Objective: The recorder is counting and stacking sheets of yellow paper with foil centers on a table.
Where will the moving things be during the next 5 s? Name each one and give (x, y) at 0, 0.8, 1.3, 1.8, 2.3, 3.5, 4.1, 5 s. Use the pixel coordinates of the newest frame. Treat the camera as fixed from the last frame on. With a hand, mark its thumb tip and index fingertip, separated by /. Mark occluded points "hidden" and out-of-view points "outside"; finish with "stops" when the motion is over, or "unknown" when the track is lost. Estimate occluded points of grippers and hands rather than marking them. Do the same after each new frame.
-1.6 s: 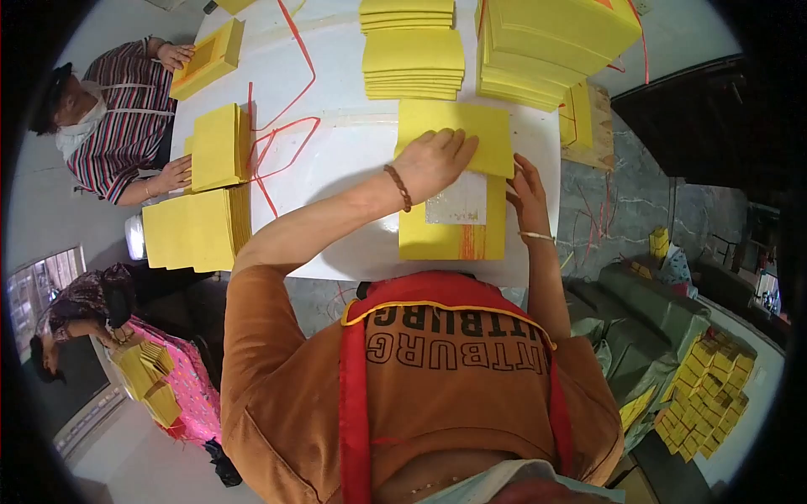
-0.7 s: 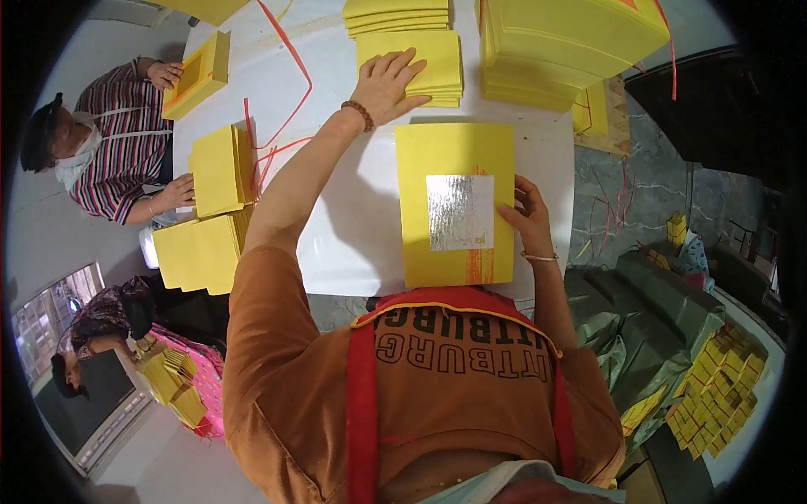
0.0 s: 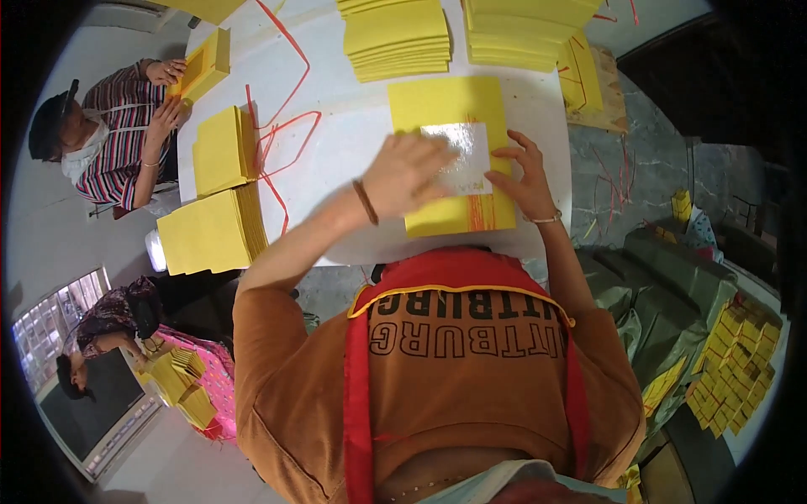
yellow foil-centered paper bundle: (451, 154) (452, 153) (451, 151) (453, 157) (455, 136) (445, 115) stops
left hand: (443, 187)/(454, 153) (449, 204)/(448, 200) (444, 199)/(443, 202) (432, 210)/(442, 187) (405, 155)/(405, 155) (442, 126)/(440, 94) (466, 145)/(468, 102) (454, 149)/(469, 117)
right hand: (490, 177)/(497, 151) (495, 165)/(494, 150) (505, 156)/(496, 146) (500, 186)/(494, 157) (503, 158)/(500, 145) (494, 119)/(502, 114) (488, 147)/(503, 120) (499, 140)/(501, 121)

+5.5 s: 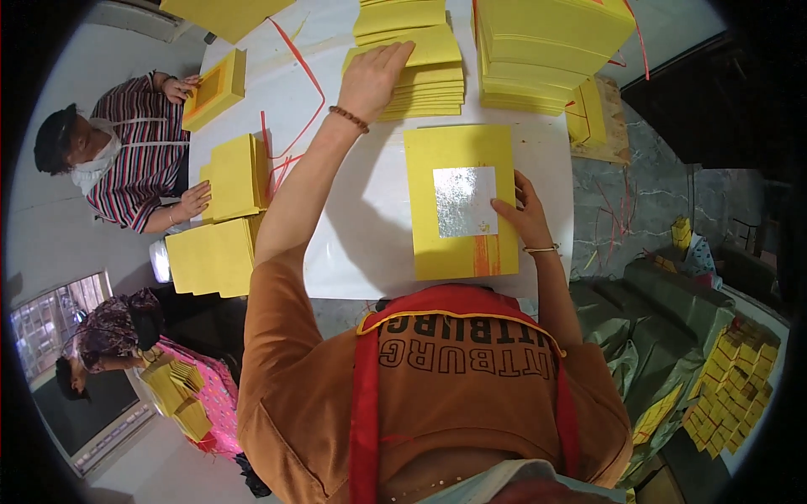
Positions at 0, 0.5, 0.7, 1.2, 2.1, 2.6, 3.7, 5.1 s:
left hand: (386, 69)/(409, 43) (405, 78)/(420, 57) (414, 90)/(419, 60) (419, 94)/(422, 59) (415, 98)/(434, 64) (408, 92)/(442, 87) (418, 101)/(436, 90) (422, 99)/(448, 83)

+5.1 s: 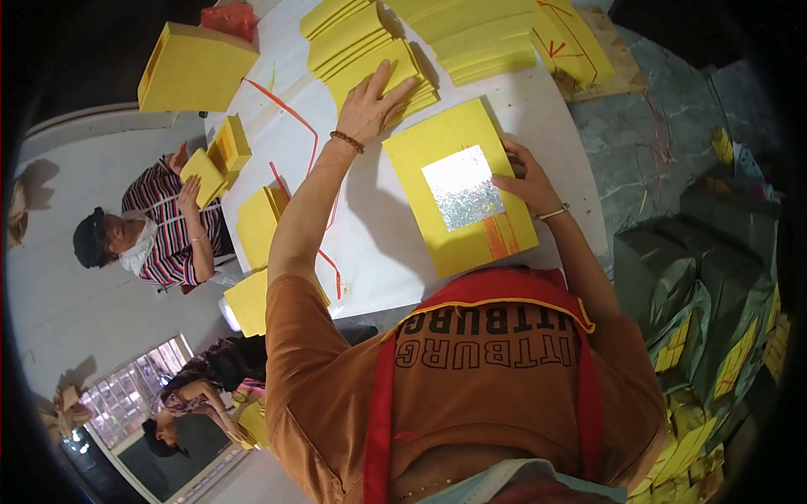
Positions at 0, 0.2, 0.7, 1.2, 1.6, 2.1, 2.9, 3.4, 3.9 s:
yellow foil-centered paper bundle: (375, 76) (370, 72) (330, 89) (356, 189) (352, 197) (361, 199) stops
left hand: (396, 103)/(410, 79) (387, 93)/(382, 65) (342, 100)/(341, 71) (377, 198)/(374, 176) (391, 195)/(379, 176) (365, 203)/(346, 194) (453, 248)/(441, 220) (470, 256)/(474, 244) (473, 261)/(476, 252)
right hand: (493, 182)/(499, 146) (495, 180)/(500, 144) (501, 177)/(506, 142) (505, 168)/(510, 135) (508, 165)/(511, 133) (505, 165)/(508, 133) (524, 165)/(527, 133) (513, 185)/(507, 191) (521, 173)/(505, 184)

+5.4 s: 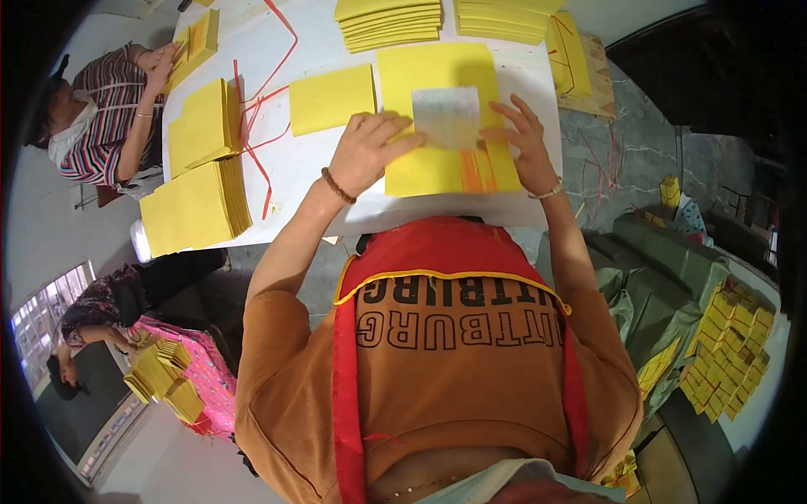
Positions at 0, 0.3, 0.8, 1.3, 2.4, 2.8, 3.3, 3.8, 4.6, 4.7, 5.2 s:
yellow foil-centered paper bundle: (448, 120) (454, 115) (442, 106) (439, 103) (324, 88) (332, 98) (335, 99) (328, 98) stops
yellow foil-centered paper bundle: hidden hidden hidden hidden (448, 116) (448, 116) (448, 116) (440, 116) (438, 112) (438, 111) (445, 96)
left hand: (399, 150)/(422, 135) (408, 127)/(400, 128) (407, 111)/(397, 103) (449, 167)/(453, 115) (316, 107)/(324, 80) (330, 124)/(341, 93) (339, 131)/(347, 100) (428, 194)/(437, 175) (422, 164)/(424, 164) (421, 161)/(424, 158) (401, 115)/(391, 113)
right hand: (490, 148)/(485, 134) (482, 146)/(481, 134) (480, 121)/(487, 100) (477, 121)/(487, 99) (501, 134)/(498, 121) (503, 135)/(499, 123) (507, 133)/(512, 111) (490, 141)/(480, 135) (493, 137)/(479, 131) (486, 151)/(475, 139) (484, 106)/(481, 99)

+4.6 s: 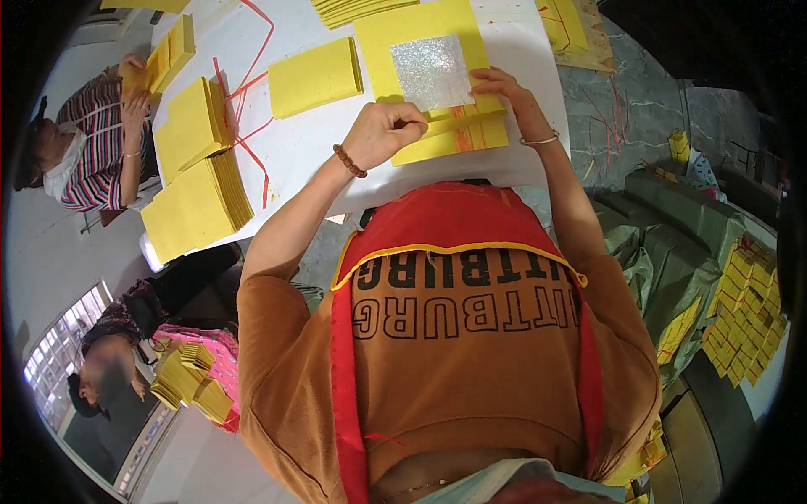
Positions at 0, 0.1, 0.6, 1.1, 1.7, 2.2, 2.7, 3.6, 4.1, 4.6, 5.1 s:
yellow foil-centered paper bundle: (429, 74) (428, 73) (434, 58) (420, 41) (419, 41) (423, 45) (315, 71) stops
yellow foil-centered paper bundle: hidden hidden hidden hidden hidden hidden (440, 81) (440, 81) (431, 77) (430, 74) (427, 68)
left hand: (419, 129)/(421, 130) (417, 126)/(420, 124) (390, 82)/(380, 82) (381, 52)/(367, 59) (437, 105)/(435, 59) (424, 80)/(437, 44) (311, 92)/(315, 63) (335, 107)/(335, 82) (440, 147)/(449, 128) (436, 127)/(433, 127) (423, 105)/(424, 111)
right hand: (490, 95)/(475, 90) (485, 110)/(472, 99) (476, 63)/(473, 57) (464, 26)/(475, 35) (457, 47)/(483, 21) (473, 70)/(485, 42) (475, 80)/(486, 49) (486, 81)/(491, 49) (475, 96)/(470, 87) (483, 86)/(470, 85) (483, 100)/(471, 90)

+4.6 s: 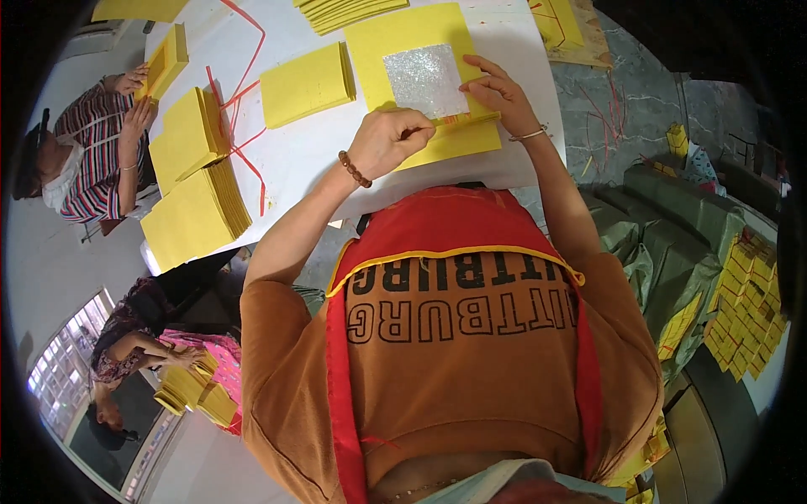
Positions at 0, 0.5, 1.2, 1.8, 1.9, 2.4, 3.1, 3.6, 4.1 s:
yellow foil-centered paper bundle: (421, 78) (418, 72) (414, 49) (410, 49) (410, 49) (417, 49) (305, 83) (309, 84) (301, 83)
left hand: (427, 133)/(424, 132) (414, 110)/(416, 117) (368, 58)/(363, 77) (439, 106)/(437, 58) (440, 106)/(439, 59) (421, 81)/(429, 46) (298, 103)/(308, 76) (313, 118)/(315, 83) (374, 122)/(384, 85)
right hand: (474, 89)/(462, 88) (475, 102)/(462, 93) (457, 49)/(466, 55) (453, 53)/(466, 54) (455, 58)/(478, 35) (472, 60)/(473, 46) unknown

